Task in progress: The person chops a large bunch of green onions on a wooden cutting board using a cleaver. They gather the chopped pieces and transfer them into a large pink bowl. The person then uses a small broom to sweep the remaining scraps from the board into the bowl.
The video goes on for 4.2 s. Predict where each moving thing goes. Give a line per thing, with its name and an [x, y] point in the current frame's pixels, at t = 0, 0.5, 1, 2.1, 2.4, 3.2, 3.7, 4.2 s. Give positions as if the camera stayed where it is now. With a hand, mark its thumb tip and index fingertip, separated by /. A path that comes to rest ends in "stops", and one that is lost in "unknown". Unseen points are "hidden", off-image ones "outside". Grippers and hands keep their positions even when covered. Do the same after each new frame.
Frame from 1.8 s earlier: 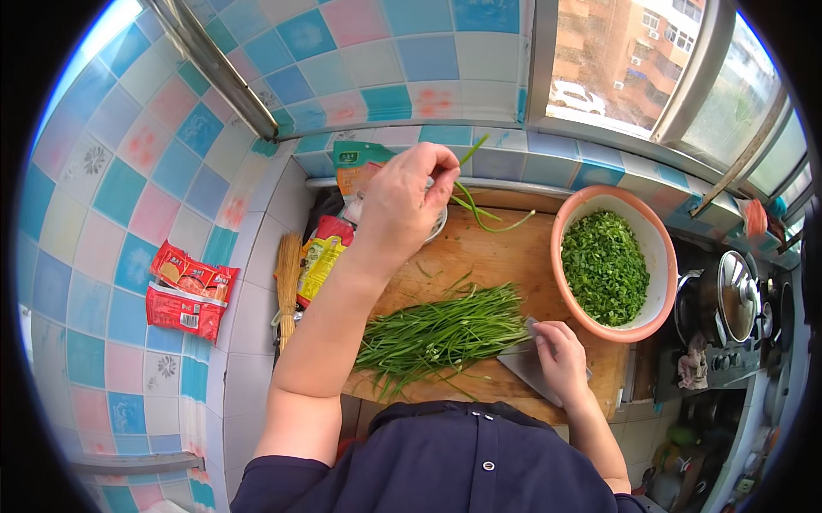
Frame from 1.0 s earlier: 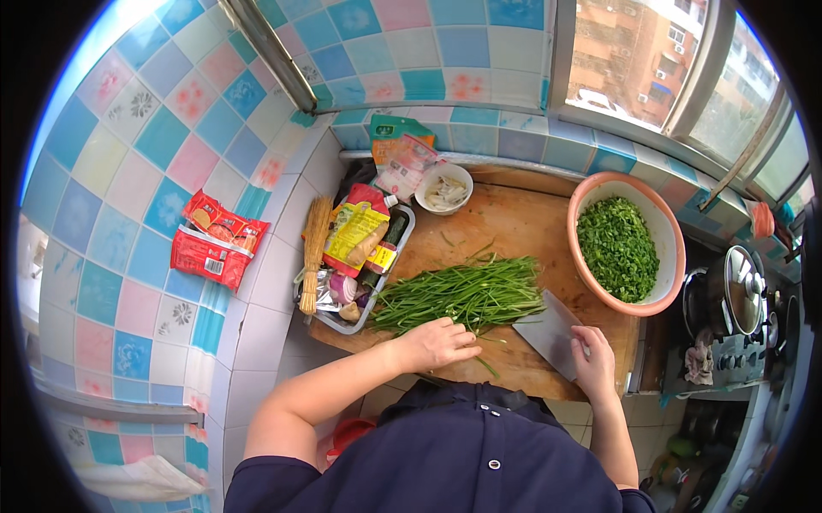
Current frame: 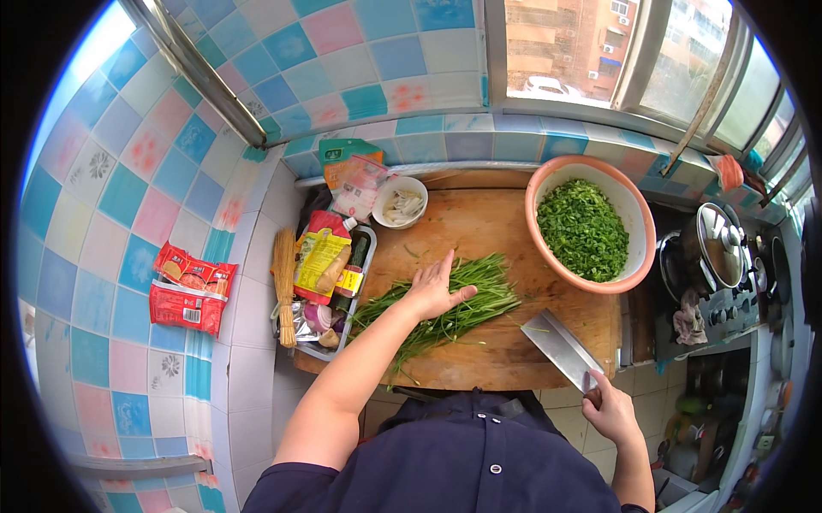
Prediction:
steel cleaver with wooden handle: [563, 350] [552, 324] [542, 328] [514, 303] [530, 294] [521, 284] [512, 295] [517, 294]
large bunch of green onions: [437, 305] [431, 315] [425, 311] [433, 316] [431, 321] stops
left hand: [475, 294]/[448, 250] [471, 334]/[470, 282] [483, 300]/[479, 296] [487, 336]/[484, 280] [482, 335]/[487, 293] [495, 328]/[486, 290] [494, 321]/[489, 292] [497, 319]/[487, 288]
right hand: [586, 404]/[594, 372] [565, 386]/[577, 355] [562, 389]/[572, 358] [523, 354]/[531, 335] [540, 346]/[545, 338] [529, 329]/[533, 338] [525, 339]/[533, 345] [528, 345]/[535, 352]

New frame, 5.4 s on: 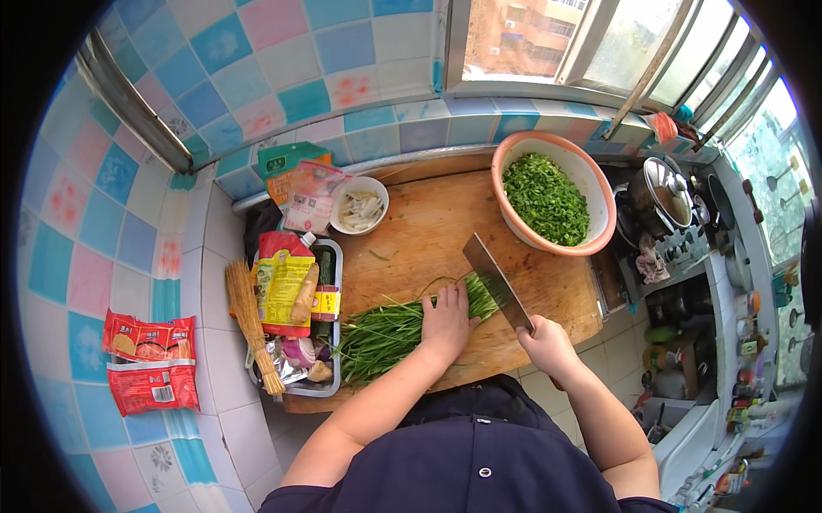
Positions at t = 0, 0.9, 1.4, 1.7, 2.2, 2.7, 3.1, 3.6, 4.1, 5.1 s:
steel cleaver with wooden handle: [497, 283] [492, 280] [484, 269] [492, 275] [477, 263] [496, 288] [472, 273] [511, 275] [486, 282] [480, 282]
right hand: [521, 329]/[526, 333] [516, 321]/[522, 325] [506, 310]/[511, 317] [519, 318]/[526, 322] [497, 304]/[503, 309] [520, 329]/[525, 335] [496, 309]/[505, 313] [530, 324]/[534, 330] [500, 324]/[508, 329] [503, 322]/[512, 326]

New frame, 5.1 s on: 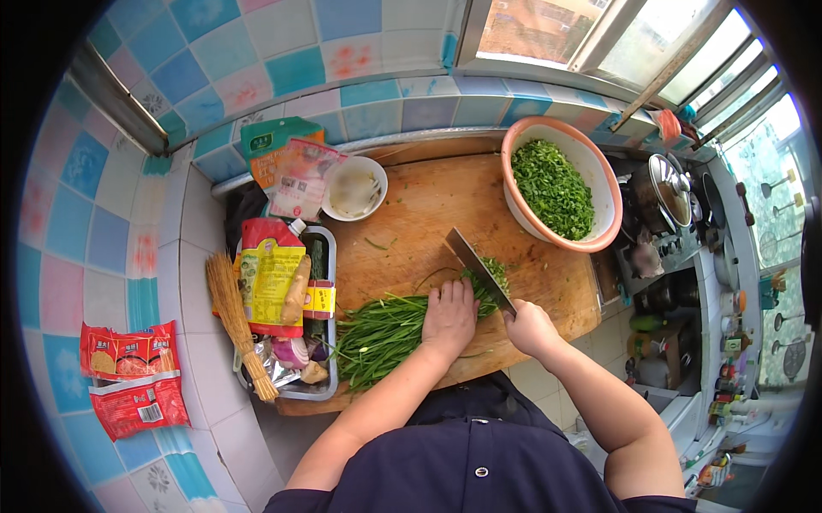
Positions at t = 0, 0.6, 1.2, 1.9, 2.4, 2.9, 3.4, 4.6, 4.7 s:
steel cleaver with wooden handle: [480, 271] [500, 278] [473, 269] [494, 281] [484, 262] [491, 283] [472, 258] [497, 283] [500, 280]
left hand: [476, 303]/[463, 278] [473, 300]/[457, 273] [475, 305]/[460, 279] [467, 314]/[453, 274] [466, 319]/[456, 280] [468, 311]/[458, 275] [462, 309]/[458, 279] [469, 307]/[453, 278] [469, 307]/[454, 279]
right hand: [505, 313]/[513, 317] [525, 325]/[530, 330] [495, 312]/[503, 316] [519, 328]/[523, 331] [499, 307]/[504, 312] [518, 328]/[525, 333] [500, 305]/[508, 311] [522, 327]/[530, 333] [525, 326]/[532, 333]

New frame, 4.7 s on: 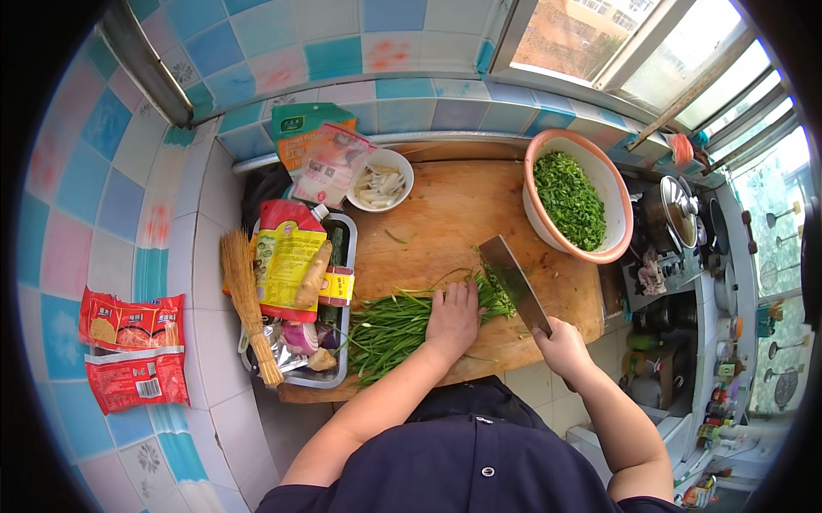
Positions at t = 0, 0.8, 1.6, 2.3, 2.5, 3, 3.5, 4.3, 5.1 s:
steel cleaver with wooden handle: [514, 285] [507, 290] [522, 283] [570, 346] [593, 384] [597, 494] outside [602, 495] [552, 386]
large bunch of green onions: [414, 324] [415, 323] [435, 320] stops
thin wilted green onion scrap: [453, 271] [453, 271] [439, 253] [520, 300] [565, 351] [607, 458] hidden hidden hidden
left hand: [481, 309]/[468, 280] [482, 329]/[468, 284] [440, 255]/[430, 253] [512, 306]/[515, 297] [558, 357]/[559, 346] [604, 460]/[602, 454] [627, 502]/[630, 500] [625, 445]/[626, 442] [484, 341]/[465, 292]
right hand: [535, 331]/[540, 338] [523, 334]/[527, 334] [532, 335]/[531, 341] [562, 395]/[559, 399] [575, 427]/[571, 430] outside outside outside [548, 432]/[547, 436]

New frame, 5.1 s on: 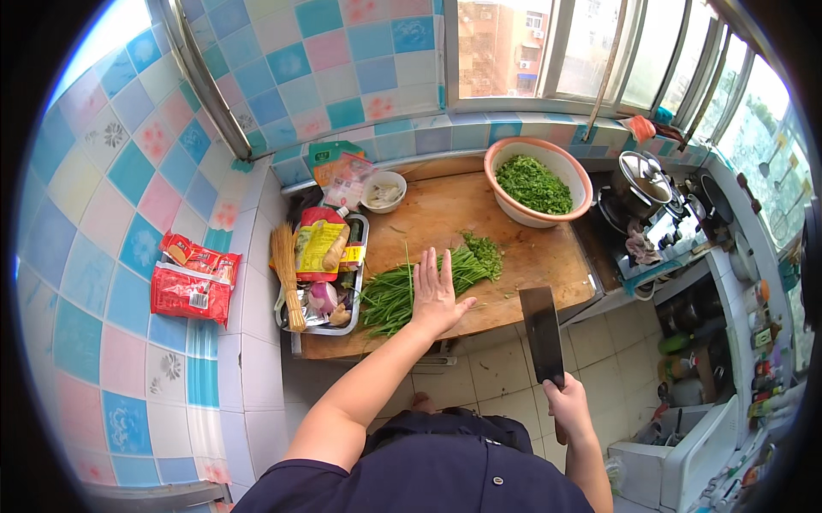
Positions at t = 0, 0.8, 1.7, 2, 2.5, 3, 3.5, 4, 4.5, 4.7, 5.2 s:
steel cleaver with wooden handle: [542, 335] [482, 259] [480, 258] [493, 246] [481, 257] [475, 248] [492, 242] [482, 260] [479, 257] [473, 252] [479, 247]
left hand: [473, 301]/[446, 251] [466, 291]/[451, 261] [464, 296]/[453, 265] [468, 289]/[450, 259] [464, 282]/[452, 261] unknown
right hand: [547, 382]/[550, 391] [502, 290]/[513, 299] [496, 292]/[503, 301] [503, 280]/[507, 293] [502, 287]/[509, 295] [496, 278]/[508, 288] [505, 277]/[508, 288] [502, 292]/[509, 297] [500, 284]/[510, 296] [491, 288]/[500, 296] [504, 281]/[511, 289]

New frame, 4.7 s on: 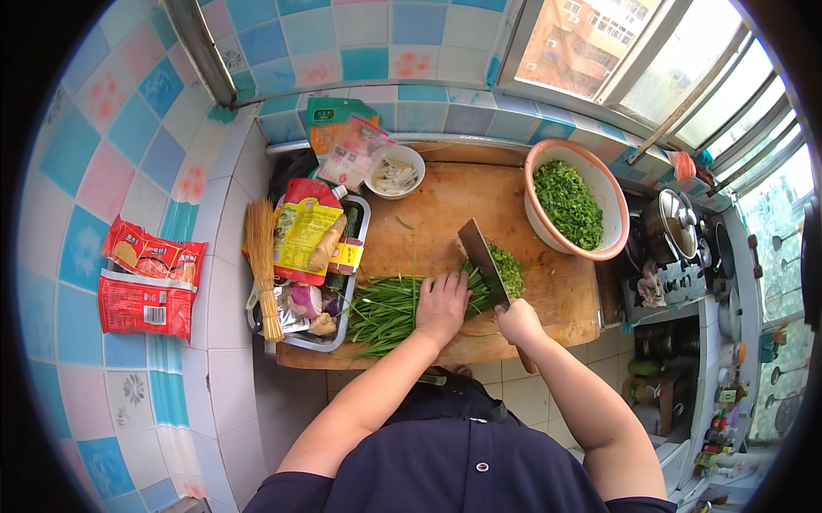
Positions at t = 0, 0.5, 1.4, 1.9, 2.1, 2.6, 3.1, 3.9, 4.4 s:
left hand: [466, 293]/[463, 273] [462, 292]/[456, 270] [464, 292]/[462, 277] [466, 313]/[454, 270] [464, 307]/[451, 272] [466, 306]/[456, 275] [464, 305]/[457, 275] stops
right hand: [497, 310]/[505, 318] [517, 314]/[520, 320] [501, 317]/[507, 322] [505, 304]/[507, 313] [513, 314]/[518, 319] [501, 312]/[507, 320] [501, 318]/[507, 326] [502, 323]/[507, 325] [500, 314]/[507, 321]

